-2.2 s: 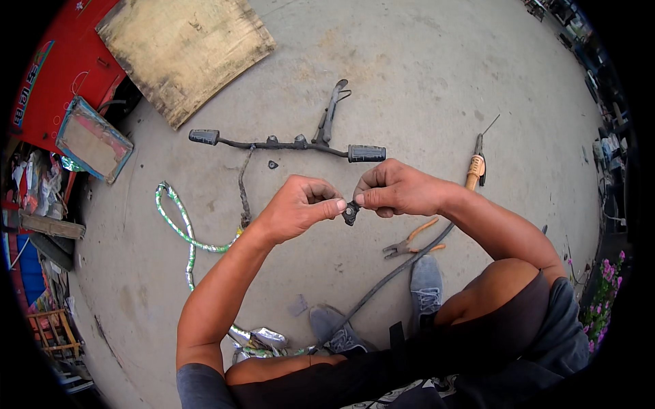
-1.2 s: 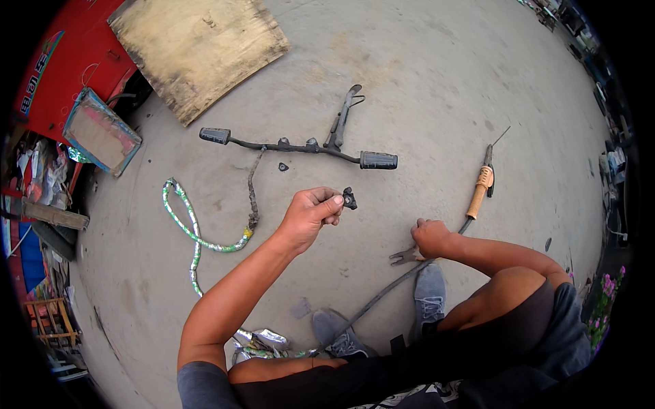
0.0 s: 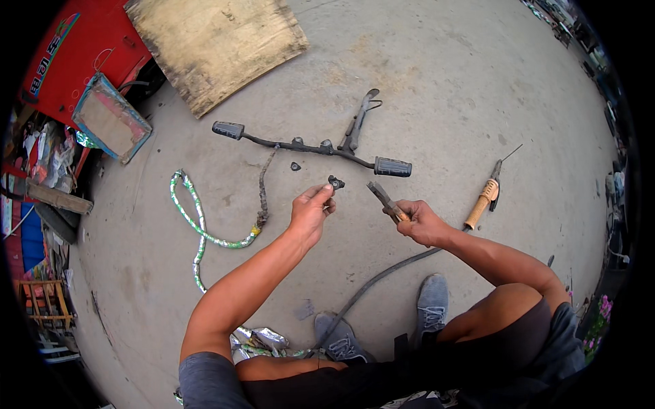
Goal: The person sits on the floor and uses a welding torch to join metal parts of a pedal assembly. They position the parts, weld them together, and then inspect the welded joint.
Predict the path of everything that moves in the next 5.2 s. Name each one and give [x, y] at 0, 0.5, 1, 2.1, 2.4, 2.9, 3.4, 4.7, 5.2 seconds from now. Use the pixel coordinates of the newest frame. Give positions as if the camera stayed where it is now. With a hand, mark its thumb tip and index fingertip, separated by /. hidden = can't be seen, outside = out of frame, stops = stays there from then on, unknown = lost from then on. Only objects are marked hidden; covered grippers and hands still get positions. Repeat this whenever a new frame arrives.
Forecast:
small dark metal bracket: [336, 183] [340, 180] [339, 181] [378, 167] [363, 161] [334, 160] [334, 168] [326, 158] [330, 159]
orange-handled pliers: [394, 210] [368, 210] [367, 212] [394, 207] [381, 203] [347, 194] [347, 196] [341, 188] [344, 186]
left hand: [330, 186]/[331, 187] [336, 186]/[337, 186] [335, 188]/[336, 188] [402, 199]/[409, 215] [387, 192]/[402, 207] [331, 214]/[338, 221] [323, 224]/[327, 231] [320, 202]/[324, 202] [323, 204]/[326, 204]
right hand: [401, 227]/[397, 225] [376, 227]/[378, 225] [373, 227]/[377, 226] [385, 224]/[387, 221] [374, 216]/[373, 211] [345, 194]/[345, 200] [343, 196]/[343, 205] [338, 190]/[342, 195] [341, 191]/[345, 198]

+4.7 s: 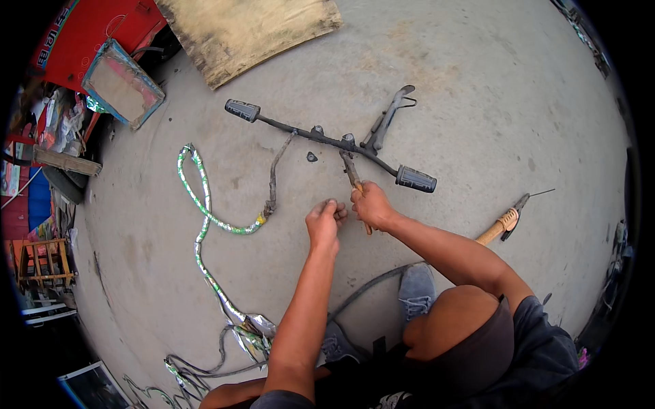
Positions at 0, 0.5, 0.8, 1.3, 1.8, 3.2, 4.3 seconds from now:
left hand: [332, 201]/[336, 201] [335, 203]/[338, 203] [334, 202]/[338, 202] [339, 204]/[344, 203] [339, 206]/[343, 204] [346, 210]/[354, 212] [357, 206]/[356, 208]

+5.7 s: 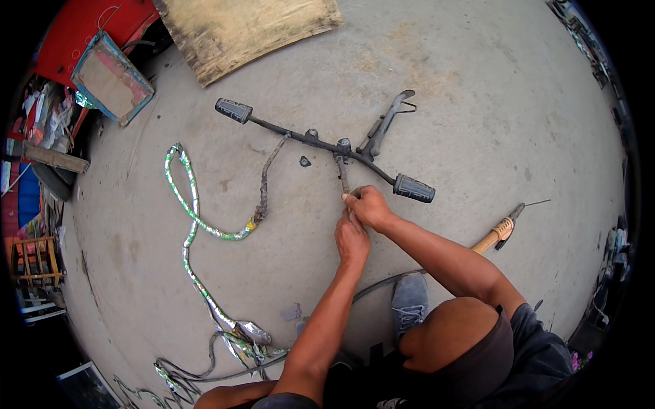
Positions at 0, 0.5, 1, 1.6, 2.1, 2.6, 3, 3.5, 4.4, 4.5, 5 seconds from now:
left hand: [354, 213]/[351, 203] [352, 211]/[349, 204] [354, 211]/[351, 208] [356, 214]/[350, 212] stops
right hand: [345, 196]/[351, 203] [345, 196]/[351, 202] [344, 198]/[351, 198] [344, 197]/[352, 195] [343, 197]/[351, 194] [343, 198]/[350, 196] [343, 199]/[350, 196] [409, 237]/[411, 241] [452, 255]/[455, 259] [453, 254]/[456, 257] [468, 242]/[470, 252]

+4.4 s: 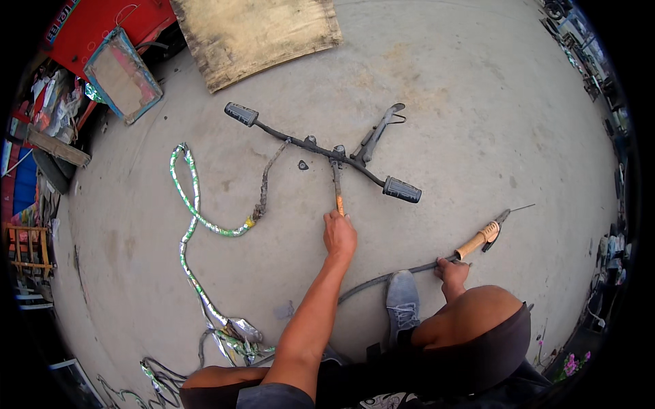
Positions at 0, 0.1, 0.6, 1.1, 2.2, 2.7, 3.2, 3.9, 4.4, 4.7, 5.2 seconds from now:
orange-handled welding electrode holder: [488, 232] [489, 233] [489, 232] [484, 209] [401, 198] [401, 205] [394, 209] stops
right hand: [440, 259]/[444, 263] [442, 258]/[445, 262] [456, 247]/[458, 256] [469, 241]/[465, 234] [406, 229]/[416, 216] [411, 224]/[406, 210] [404, 209]/[402, 223] [383, 218]/[394, 218] [383, 221]/[398, 216] stops

